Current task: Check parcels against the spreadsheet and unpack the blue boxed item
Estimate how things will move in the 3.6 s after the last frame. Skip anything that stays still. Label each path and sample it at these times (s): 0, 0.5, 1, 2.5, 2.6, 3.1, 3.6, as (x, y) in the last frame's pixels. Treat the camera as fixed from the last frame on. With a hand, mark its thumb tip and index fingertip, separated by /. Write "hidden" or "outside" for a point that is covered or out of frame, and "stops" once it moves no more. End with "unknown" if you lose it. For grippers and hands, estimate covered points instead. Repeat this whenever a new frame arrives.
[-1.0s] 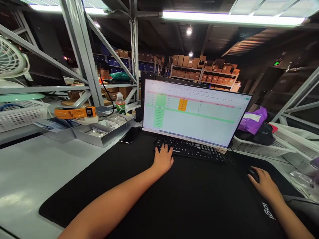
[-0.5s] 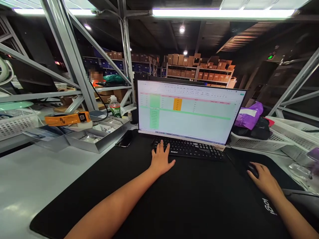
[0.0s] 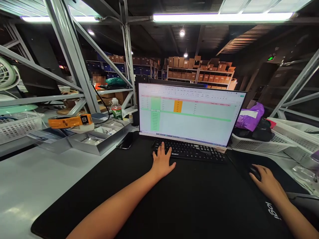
right hand: (250, 173)/(252, 165) (250, 173)/(251, 166) (253, 170)/(257, 165) (257, 174)/(256, 166) (257, 174)/(256, 166) (254, 170)/(255, 164) (253, 170)/(254, 163)

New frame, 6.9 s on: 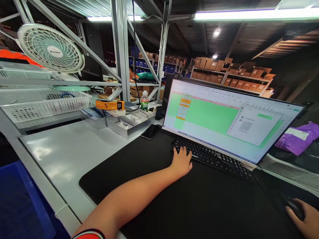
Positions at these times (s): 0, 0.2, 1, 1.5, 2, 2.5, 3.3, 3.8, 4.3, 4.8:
black computer mouse: (296, 208) (295, 206) (295, 206) (293, 207) (291, 205) (290, 204) hidden hidden (292, 206) (292, 206)
right hand: (287, 204)/(288, 196) (287, 204)/(287, 195) (285, 205)/(287, 191) (285, 204)/(284, 196) (283, 203)/(282, 193) (282, 201)/(283, 193) unknown

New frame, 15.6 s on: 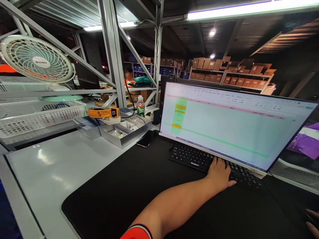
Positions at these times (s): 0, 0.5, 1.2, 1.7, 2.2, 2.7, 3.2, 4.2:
black computer mouse: hidden hidden outside outside outside outside outside (317, 217)
left hand: (237, 183)/(228, 165) (237, 183)/(227, 165) (235, 181)/(227, 165) (234, 179)/(226, 164) stops

